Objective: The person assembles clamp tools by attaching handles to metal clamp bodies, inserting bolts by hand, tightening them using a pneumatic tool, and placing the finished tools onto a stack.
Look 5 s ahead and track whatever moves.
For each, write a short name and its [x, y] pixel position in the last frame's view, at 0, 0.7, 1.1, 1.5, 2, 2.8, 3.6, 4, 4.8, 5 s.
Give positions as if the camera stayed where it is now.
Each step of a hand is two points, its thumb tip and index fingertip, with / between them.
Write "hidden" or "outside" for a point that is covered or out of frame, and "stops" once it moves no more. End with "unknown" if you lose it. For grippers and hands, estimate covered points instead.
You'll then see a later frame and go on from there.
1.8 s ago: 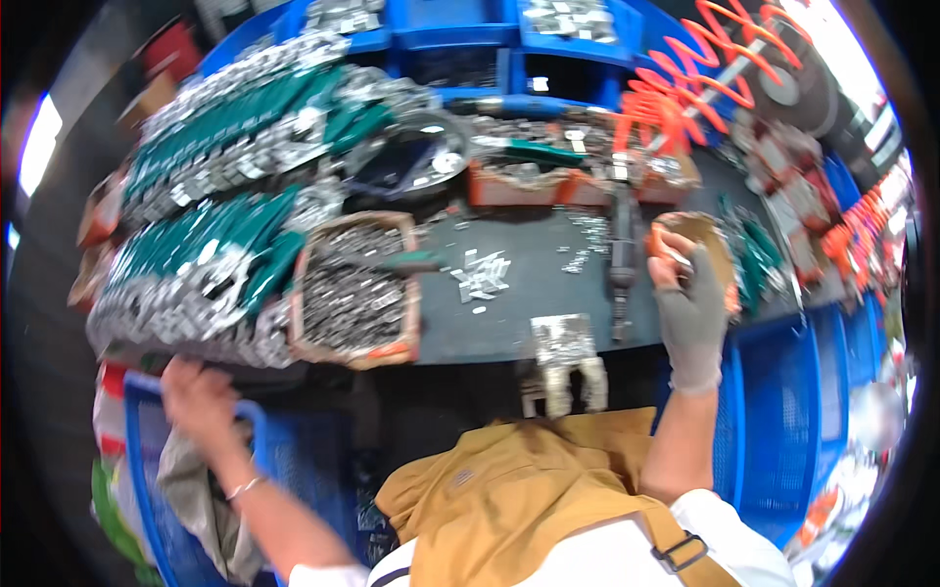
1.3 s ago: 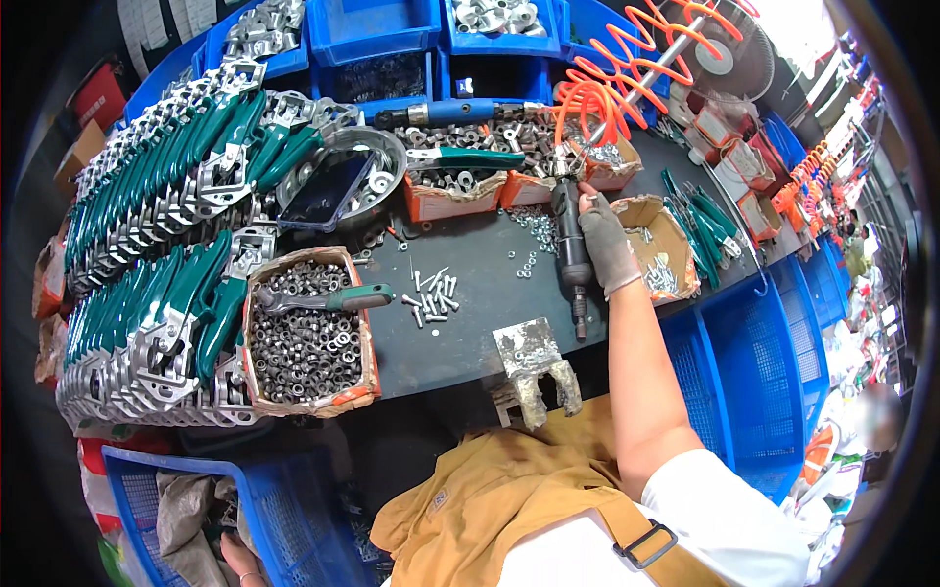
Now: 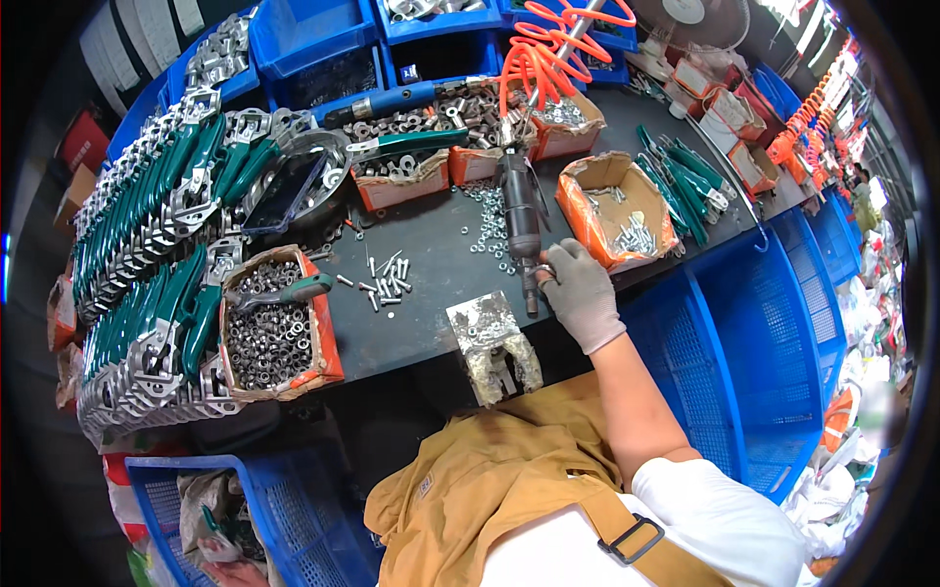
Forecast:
metal clamp body with green grip: hidden [197, 413] [267, 327] [418, 330] [512, 258] [448, 270] [463, 275] [468, 277] [511, 283] [529, 279]
green clamp handle: hidden hidden hidden hidden [637, 371] [503, 345] [514, 349] [514, 353] [538, 352] [551, 354]
L-shaped hex key: hidden hidden hidden hidden [654, 297] hidden hidden hidden [640, 268] [583, 270]
left hand: [210, 559]/[211, 543] [264, 446]/[189, 433] [318, 378]/[242, 320] [426, 353]/[387, 299] [495, 277]/[525, 269] [444, 293]/[477, 303] [461, 301]/[484, 302] [473, 307]/[482, 310] [531, 318]/[517, 322] [546, 318]/[531, 319]
right hand: [542, 273]/[550, 261] [573, 260]/[579, 258] [707, 171]/[717, 183] [688, 164]/[695, 160] [611, 386]/[643, 365] [600, 206]/[591, 201] [631, 218]/[624, 217] [648, 206]/[641, 207] [590, 269]/[585, 256] [548, 285]/[529, 279]

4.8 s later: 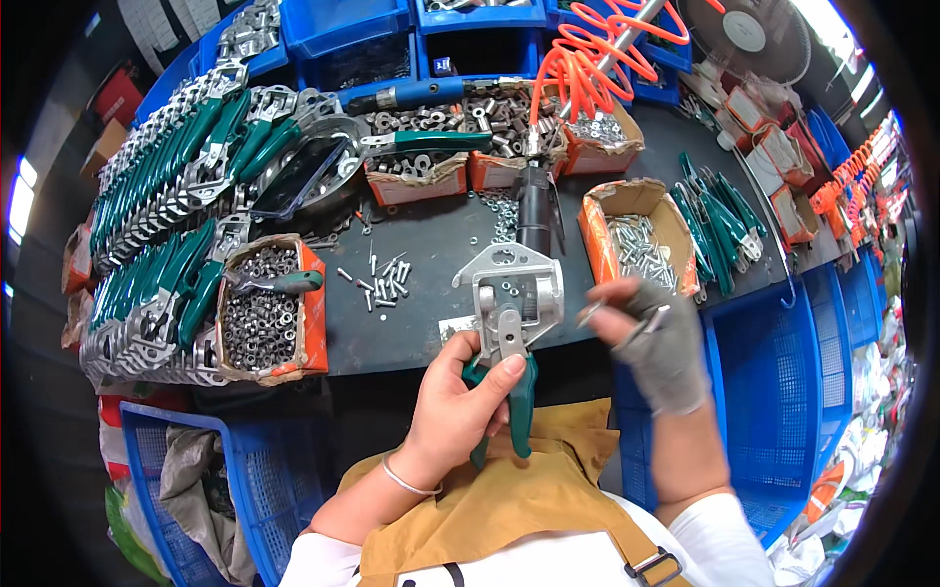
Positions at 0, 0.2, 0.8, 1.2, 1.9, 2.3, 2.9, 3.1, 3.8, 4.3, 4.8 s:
metal clamp body with green grip: [507, 311] [526, 311] [534, 337] [481, 385] [382, 351] [388, 350] [386, 347] [387, 348] [395, 342] [384, 340] [385, 345]
green clamp handle: [520, 389] [533, 395] [541, 418] [483, 479] [413, 396] [422, 396] [421, 390] [419, 392] [423, 401] [413, 387] [415, 395]
L-shaped hex key: [651, 321] [590, 310] [593, 390] [517, 469] [436, 434] [451, 439] [445, 431] [441, 431] [448, 462] [437, 433] [432, 435]
left hand: [518, 355]/[508, 351] [533, 358]/[522, 352] [528, 376]/[541, 363] [446, 427]/[512, 426] [397, 384]/[398, 388] [404, 375]/[407, 381] [404, 379]/[406, 383] [401, 381]/[402, 380] [410, 399]/[395, 392] [401, 382]/[392, 385] [400, 383]/[401, 379]
right hand: [595, 311]/[594, 295] [547, 319]/[531, 308] [551, 357]/[555, 328] [519, 422]/[517, 389] [424, 439]/[421, 439] [434, 424]/[435, 422] [432, 424]/[432, 420] [429, 428]/[427, 429] [426, 437]/[425, 445] [419, 428]/[423, 432] [417, 432]/[424, 441]

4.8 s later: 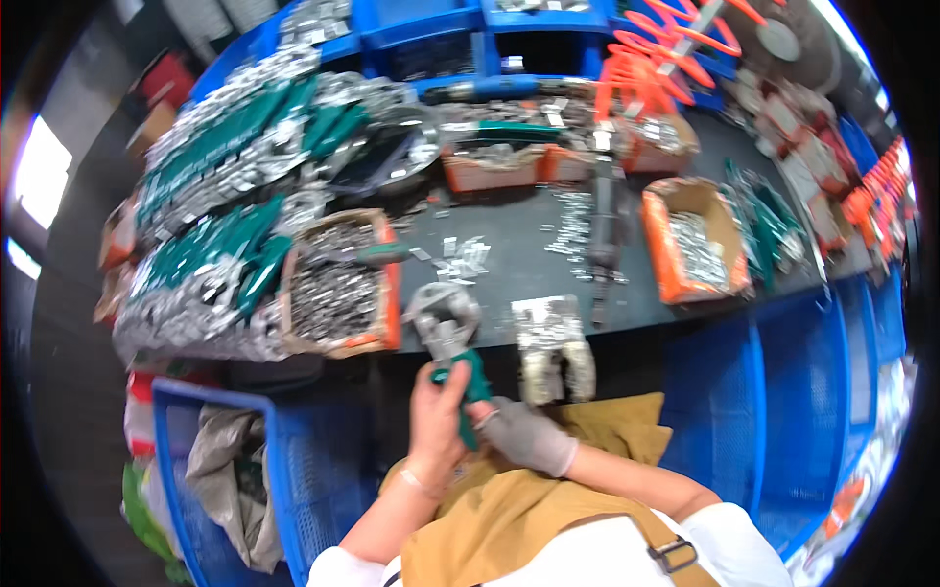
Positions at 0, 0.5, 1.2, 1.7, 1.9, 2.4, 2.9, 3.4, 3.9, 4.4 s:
metal clamp body with green grip: [445, 329] [452, 324] [570, 318] [559, 331] [500, 318] [433, 340] [465, 344] [499, 352] [495, 333] [484, 333]
green clamp handle: [473, 379] [485, 410] [566, 417] [554, 429] [524, 421] [460, 413] [483, 445] [502, 441] [508, 433] [497, 425]
L-shaped hex key: [488, 420] [524, 423] [617, 426] [599, 414] [638, 381] [589, 385] [518, 359] [544, 416] [548, 373] [551, 332]
small steel bolt: hidden hidden [605, 328] [589, 339] hidden hidden hidden hidden hidden hidden
left hand: [461, 366]/[458, 364] [432, 353]/[500, 311] [538, 345]/[616, 372] [523, 361]/[599, 392] [482, 355]/[542, 356] [452, 356]/[438, 363] [448, 369]/[506, 389] [461, 373]/[532, 369] [476, 363]/[524, 371] [484, 362]/[526, 368]
right hand: [475, 415]/[478, 426] [698, 235]/[703, 235] [613, 360]/[625, 327] [588, 363]/[603, 333] [599, 353]/[609, 307] [568, 372]/[581, 356] [516, 373]/[514, 366] [530, 354]/[522, 380] [529, 354]/[531, 343] [562, 318]/[564, 322]

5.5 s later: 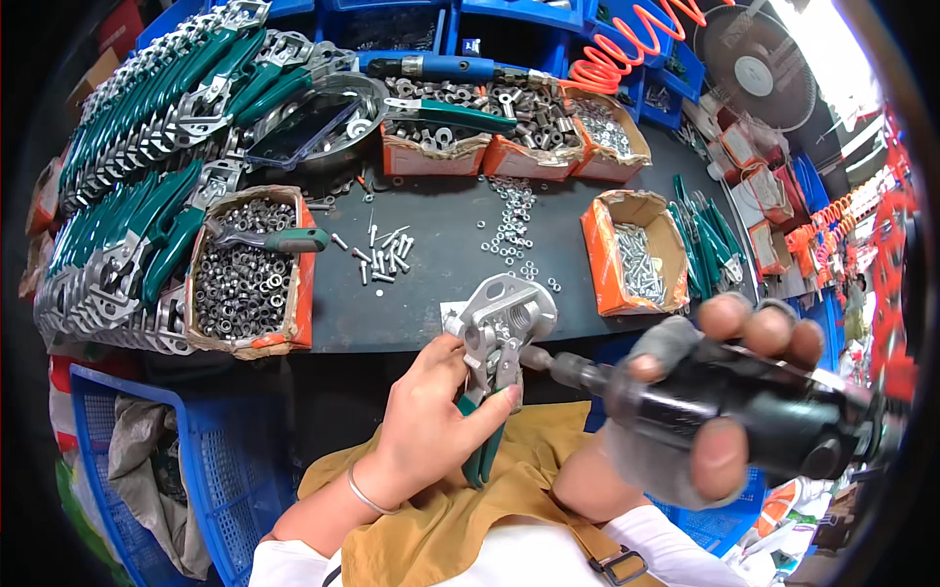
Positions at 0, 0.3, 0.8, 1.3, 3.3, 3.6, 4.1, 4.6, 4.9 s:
metal clamp body with green grip: [499, 330] [512, 343] [512, 341] [427, 299] [428, 315] [453, 332] [454, 329] [440, 337] [455, 354]
green clamp handle: [493, 429] [509, 448] [507, 444] [477, 401] [483, 402] [478, 441] [455, 448] [460, 454] [461, 460]
black pneumatic driver: [734, 408] [716, 457] [718, 467] [716, 315] [573, 217] stops
L-shaped hex key: hidden hidden hidden hidden hidden [497, 390] [498, 386] [489, 376] [485, 357]
left hand: [510, 394]/[490, 365] [525, 410]/[517, 375] [515, 404]/[506, 367] [467, 360]/[454, 316] [454, 365]/[442, 326] [459, 382]/[479, 330] [421, 356]/[507, 342] [414, 364]/[499, 344] [418, 403]/[458, 327]
right hand: [732, 464]/[818, 305] [654, 483]/[766, 378] [657, 496]/[787, 372] [671, 297]/[716, 251] [530, 307]/[532, 283] [526, 330]/[524, 313] [486, 398]/[501, 376] [505, 392]/[516, 382] [472, 400]/[494, 371]

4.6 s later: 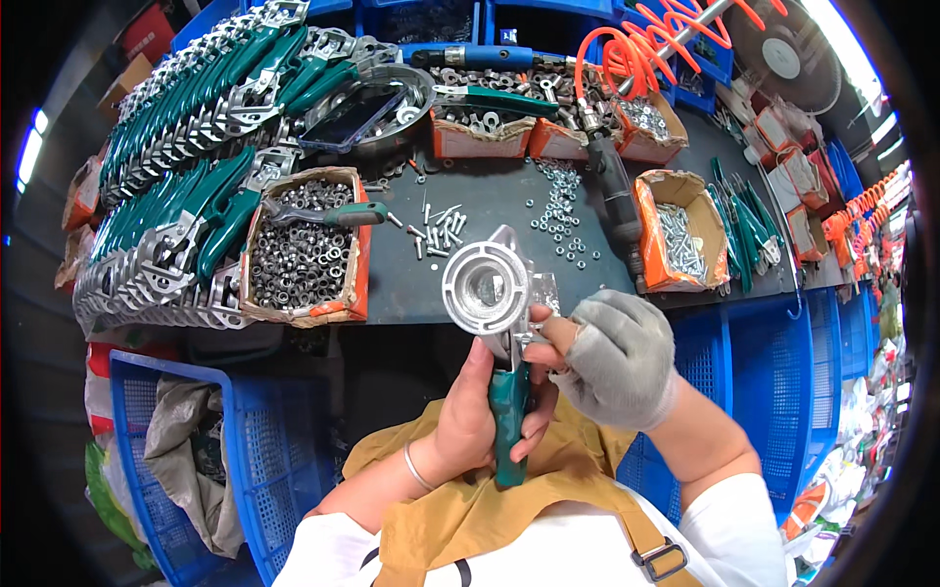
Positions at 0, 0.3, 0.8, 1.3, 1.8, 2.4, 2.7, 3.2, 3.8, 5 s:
metal clamp body with green grip: [491, 302] [506, 313] [434, 290] [518, 313] [485, 221] [479, 235] [402, 222] [403, 207] [551, 281] [541, 269]
green clamp handle: [508, 417] [511, 416] [468, 407] [494, 405] [466, 342] [465, 341] [440, 347] [456, 322] [551, 366] [556, 364]
black pneumatic driver: [615, 200] [615, 200] [615, 200] [615, 200] [615, 200] [615, 200] [615, 200] [609, 170] [765, 335] [761, 377]
L-shaped hex key: [538, 338] [534, 320] [527, 293] [528, 284] [528, 271] [533, 276] [489, 267] [482, 303] hidden hidden
left hand: [466, 327]/[545, 311] [473, 354]/[508, 292] [418, 332]/[499, 284] [481, 322]/[537, 286] [442, 254]/[490, 265] [448, 267]/[477, 244] [391, 261]/[482, 239] [402, 271]/[446, 229] [563, 362]/[531, 316] [559, 342]/[533, 299]
right hand: [552, 354]/[563, 342] [521, 358]/[542, 328] [552, 283]/[553, 277] [562, 225]/[556, 251] [569, 314]/[562, 279] [574, 286]/[573, 268] [536, 265]/[547, 285] [607, 198]/[629, 154] [773, 384]/[830, 260] [747, 378]/[810, 271]

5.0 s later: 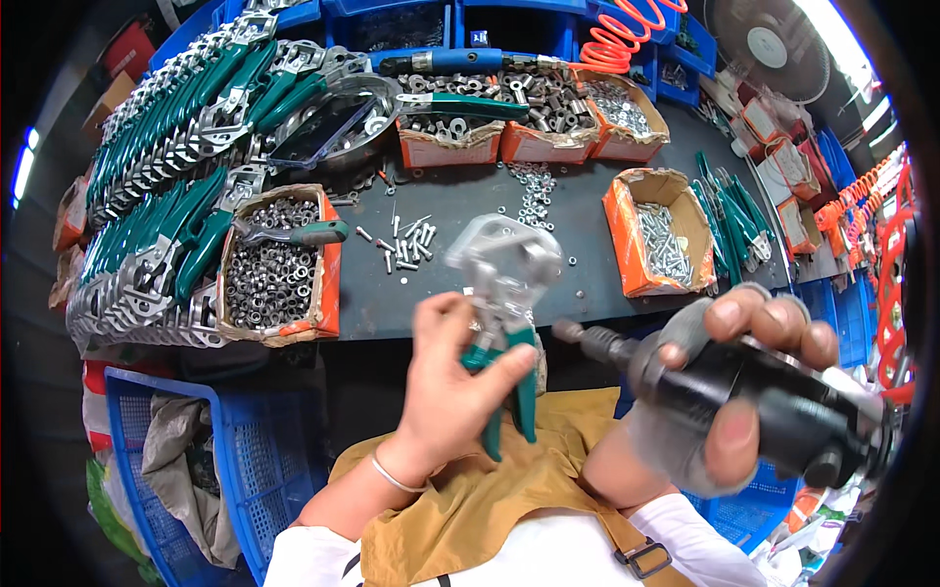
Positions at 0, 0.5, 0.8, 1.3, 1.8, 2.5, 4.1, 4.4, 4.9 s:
metal clamp body with green grip: [502, 282] [426, 256] [393, 255] [463, 425] hidden [65, 279] hidden hidden hidden
green clamp handle: [521, 379] [463, 379] [427, 379] [523, 399] hidden hidden hidden hidden hidden
black pneumatic driver: [734, 399] [624, 212] [576, 151] [570, 208] stops
metal clamp body with green grip: hidden hidden hidden hidden hidden hidden hidden [222, 412] [607, 349]
left hand: [524, 357]/[497, 312] [415, 319]/[446, 285] [372, 323]/[442, 296] [478, 447]/[507, 375] unknown
right hand: [712, 407]/[792, 280] [572, 219]/[595, 186] [562, 168]/[594, 153] [499, 465]/[545, 431] [512, 336]/[509, 332] [506, 339]/[506, 335] [724, 206]/[735, 205] [718, 209]/[733, 204] [714, 197]/[725, 192]

